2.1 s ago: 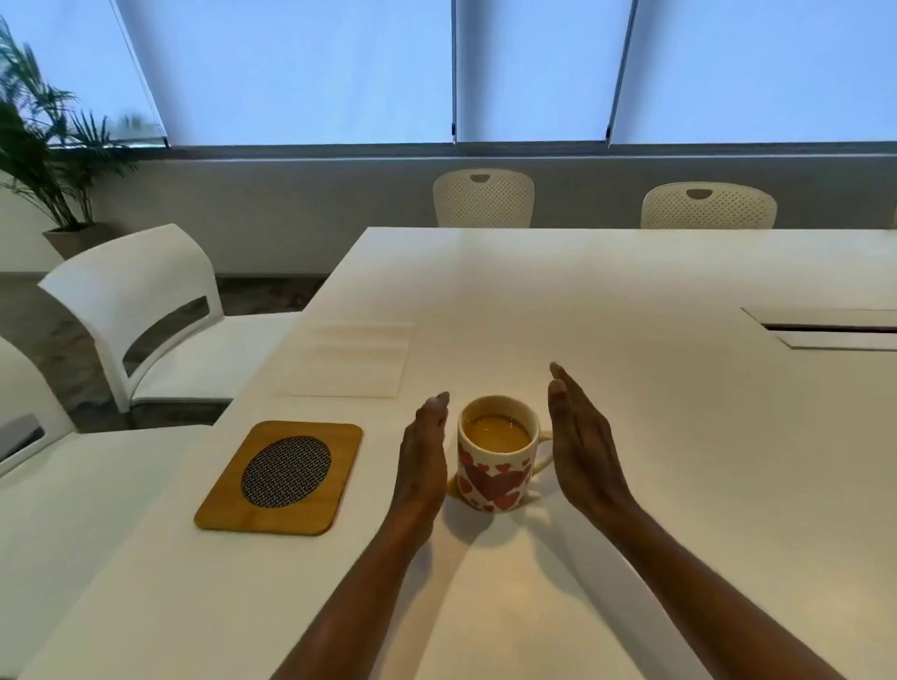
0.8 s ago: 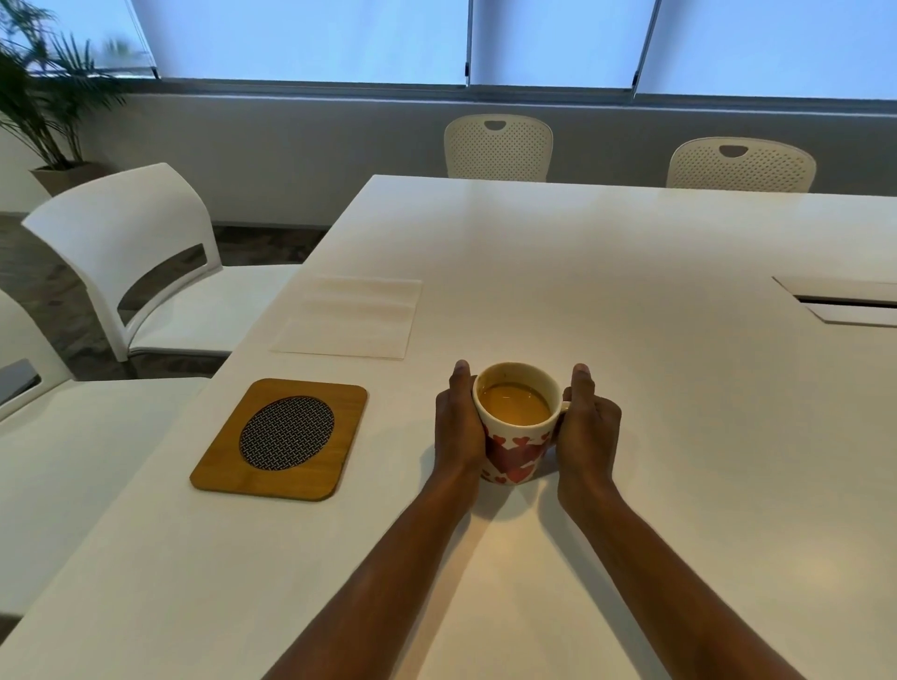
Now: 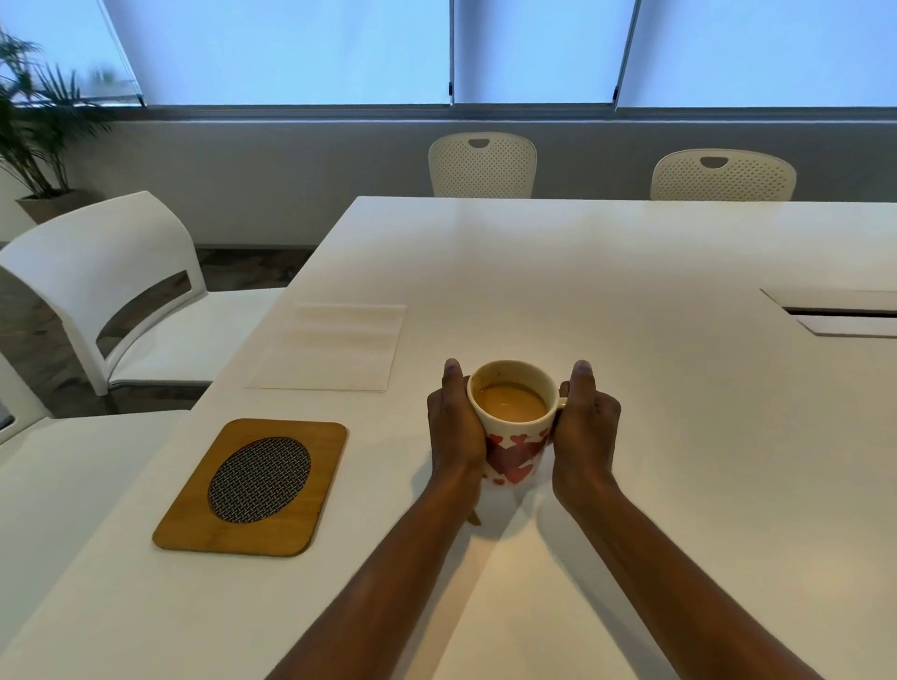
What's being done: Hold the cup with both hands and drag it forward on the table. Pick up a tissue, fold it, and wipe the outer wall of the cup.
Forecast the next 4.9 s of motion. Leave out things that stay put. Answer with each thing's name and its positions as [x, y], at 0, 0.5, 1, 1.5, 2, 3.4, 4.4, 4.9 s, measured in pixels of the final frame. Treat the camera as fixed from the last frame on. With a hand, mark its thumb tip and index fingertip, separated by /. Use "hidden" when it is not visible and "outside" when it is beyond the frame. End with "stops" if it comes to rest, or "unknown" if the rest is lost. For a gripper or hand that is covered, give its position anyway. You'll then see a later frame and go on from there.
white mug with red hearts: [513, 422] [537, 320] [535, 308] [535, 319] [536, 324] stops
left hand: [451, 366]/[470, 373] [486, 268]/[508, 279] [495, 264]/[520, 277] [495, 275]/[526, 288] [497, 280]/[527, 295] [495, 286]/[527, 301] [303, 326]/[309, 326] [342, 382]/[341, 371]
right hand: [586, 364]/[551, 403] [606, 271]/[572, 305] [595, 266]/[565, 295] [590, 279]/[565, 307] [591, 285]/[568, 312] [588, 289]/[564, 317] [407, 337]/[409, 345] [378, 383]/[376, 377]

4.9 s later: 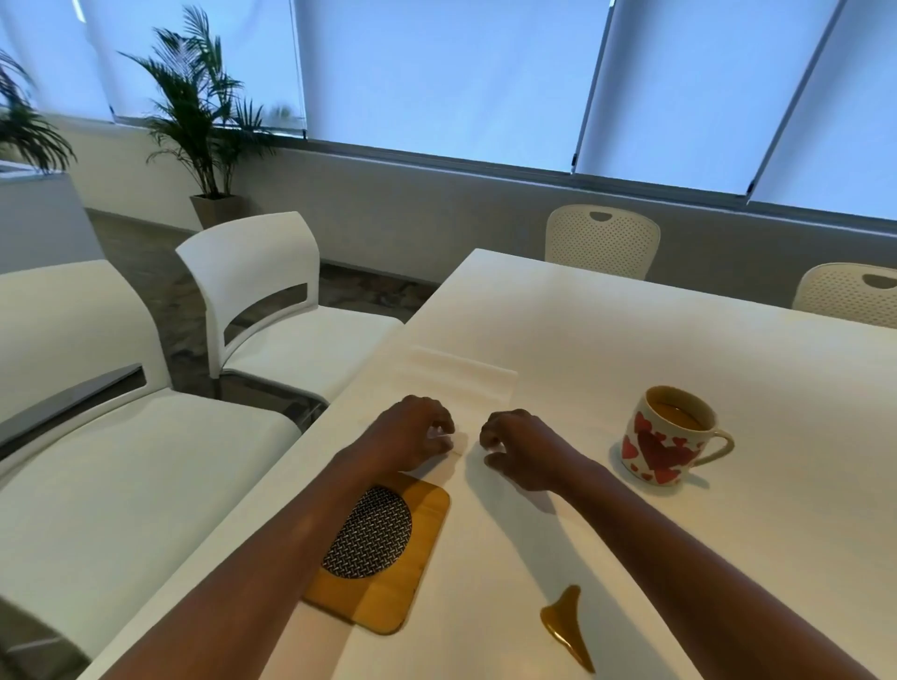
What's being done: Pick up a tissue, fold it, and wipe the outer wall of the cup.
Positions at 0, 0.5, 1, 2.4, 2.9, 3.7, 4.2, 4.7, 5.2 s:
white paper tissue: [448, 391] [448, 392] [450, 392] [452, 392] [452, 391] [452, 391] [453, 388] [455, 389] [485, 304]
left hand: [451, 443]/[450, 430] [456, 451]/[458, 444] [453, 449]/[459, 442] [442, 440]/[449, 438] [452, 448]/[455, 440] [453, 444]/[460, 438] [451, 432]/[457, 430] [447, 390]/[448, 363] [443, 344]/[411, 321]
right hand: [487, 454]/[484, 445] [493, 448]/[489, 452] [500, 441]/[488, 446] [498, 443]/[492, 449] [472, 453]/[471, 442] [485, 439]/[474, 441] [455, 446]/[464, 428] [471, 387]/[469, 394] [554, 273]/[549, 279]

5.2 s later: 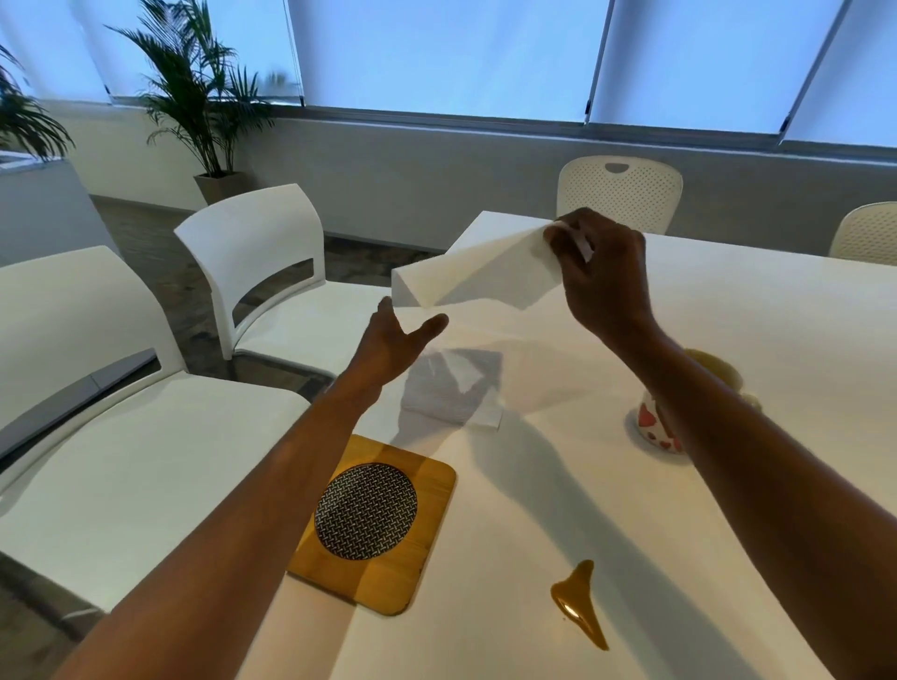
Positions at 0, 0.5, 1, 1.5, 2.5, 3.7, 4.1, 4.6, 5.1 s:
white paper tissue: [484, 271] [529, 260] [519, 341] [530, 394] [622, 443] [604, 385] [606, 377] [669, 353] [656, 394]
left hand: [441, 316]/[408, 294] [471, 293]/[462, 279] [482, 321]/[519, 316] [511, 368]/[504, 360] [584, 413]/[589, 383] [605, 389]/[602, 332] [605, 370]/[603, 346] [692, 355]/[658, 339] [638, 343]/[689, 360]
right hand: [557, 230]/[552, 239] [636, 221]/[629, 238] [522, 425]/[516, 400] [565, 393]/[588, 365] [679, 383]/[651, 388] [606, 372]/[583, 390] [834, 356]/[787, 372] [767, 375]/[722, 393] [758, 378]/[724, 395]

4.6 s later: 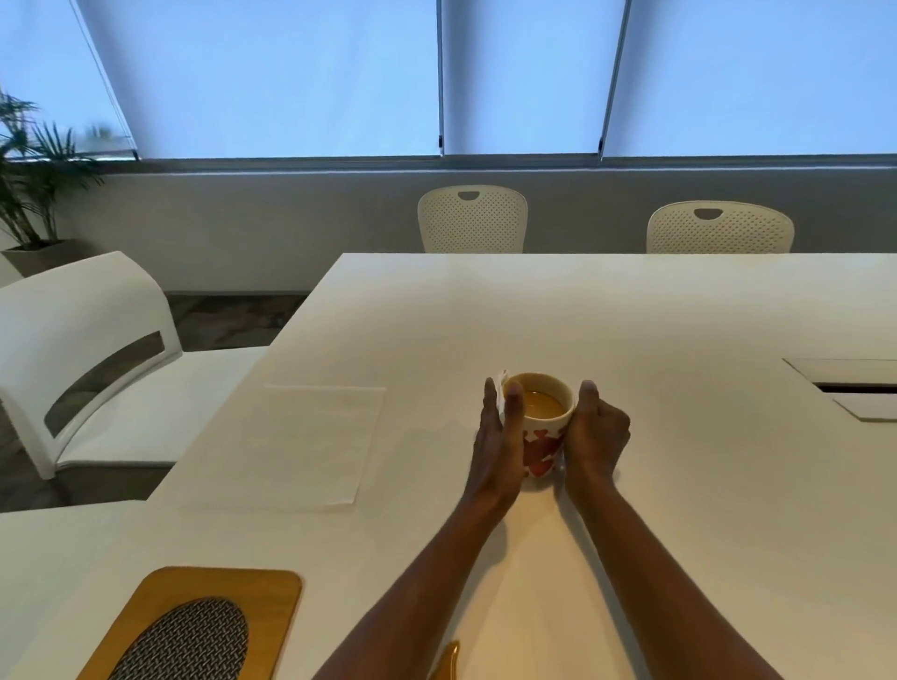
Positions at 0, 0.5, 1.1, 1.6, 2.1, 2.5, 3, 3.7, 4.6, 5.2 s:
white mug with red hearts: [540, 425] [537, 424] [548, 420] [547, 417] [536, 418] [551, 406] [575, 386] [562, 385] [561, 387] [572, 377]
white paper tissue: [503, 384] [498, 430] [519, 399] [523, 367] [512, 367] [524, 387] [570, 412] [525, 378] [515, 400] [550, 427]
left hand: [516, 387]/[496, 369] [469, 383]/[524, 386] [498, 377]/[521, 373] [530, 358]/[552, 370] [508, 359]/[529, 364] [501, 368]/[510, 347] [559, 391]/[529, 358] [507, 357]/[513, 352] [512, 391]/[533, 388] [513, 400]/[526, 404]
right hand: [595, 383]/[563, 409] [590, 387]/[564, 410] [582, 382]/[564, 396] [585, 369]/[569, 386] [581, 366]/[562, 387] [598, 362]/[581, 380] [630, 352]/[607, 366] [618, 346]/[600, 366] [617, 342]/[601, 364] [637, 331]/[615, 353]

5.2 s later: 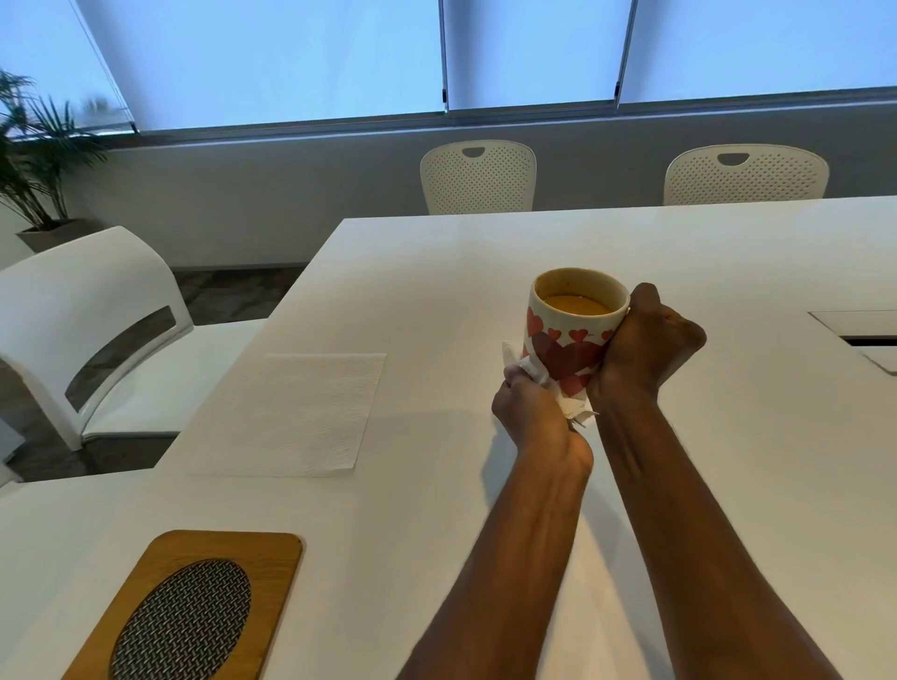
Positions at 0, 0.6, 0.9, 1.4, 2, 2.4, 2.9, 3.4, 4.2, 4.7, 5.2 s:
white mug with red hearts: [572, 334] [560, 336] [540, 341] [549, 340] [565, 324] [539, 340] [544, 345] [546, 347] [544, 354] [549, 351] [565, 339]
white paper tissue: [552, 388] [535, 404] [502, 402] [525, 409] [553, 397] [536, 407] [521, 398] [499, 389] [491, 389] [506, 397] [556, 413]
left hand: [514, 362]/[527, 366] [519, 352]/[544, 344] [530, 326]/[561, 345] [508, 343]/[542, 342] [512, 359]/[539, 346] [492, 368]/[515, 363] [494, 353]/[521, 347] [514, 346]/[532, 355] [528, 347]/[534, 361] [506, 360]/[527, 361] [514, 366]/[520, 371]
right hand: [645, 284]/[621, 308] [621, 286]/[601, 310] [598, 285]/[581, 312] [612, 282]/[592, 307] [636, 275]/[610, 300] [603, 288]/[579, 309] [606, 288]/[584, 310] [602, 295]/[583, 315] [593, 300]/[577, 319] [608, 300]/[592, 321] [634, 289]/[611, 309]

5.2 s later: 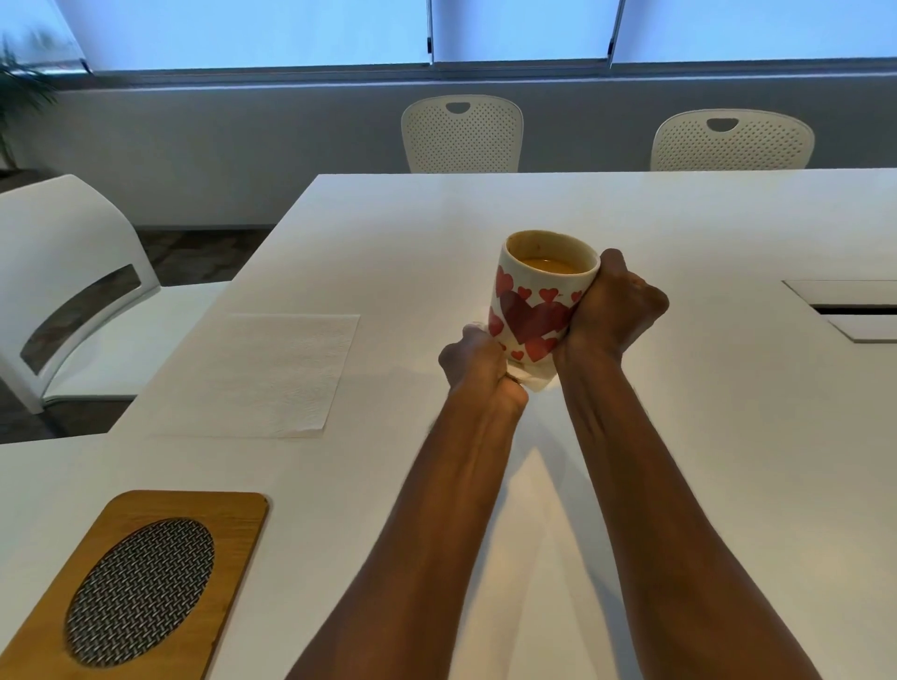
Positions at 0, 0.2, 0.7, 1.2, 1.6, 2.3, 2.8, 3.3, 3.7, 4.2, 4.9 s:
white mug with red hearts: [541, 299] [547, 297] [556, 287] [563, 290] [569, 288] [566, 288] [563, 291] [559, 291] stops
white paper tissue: [530, 374] [539, 377] [475, 353] [460, 318] [509, 346] [519, 395] [501, 428] [500, 354] [537, 386] [488, 425] [538, 395]
left hand: [488, 326]/[495, 332] [488, 337]/[498, 341] [428, 314]/[448, 323] [446, 298]/[450, 307] [511, 346]/[511, 352] [514, 429]/[521, 377] [478, 438]/[505, 413] [488, 360]/[494, 343] [515, 395]/[533, 378] [464, 426]/[479, 413] [516, 404]/[532, 391]
right hand: [613, 248]/[588, 267] [621, 249]/[596, 269] [623, 241]/[605, 264] [632, 243]/[615, 263] [639, 242]/[623, 264] [638, 241]/[619, 259] [634, 242]/[615, 260] [625, 245]/[610, 263] [625, 246]/[610, 264] [633, 251]/[617, 273] [620, 252]/[610, 278]

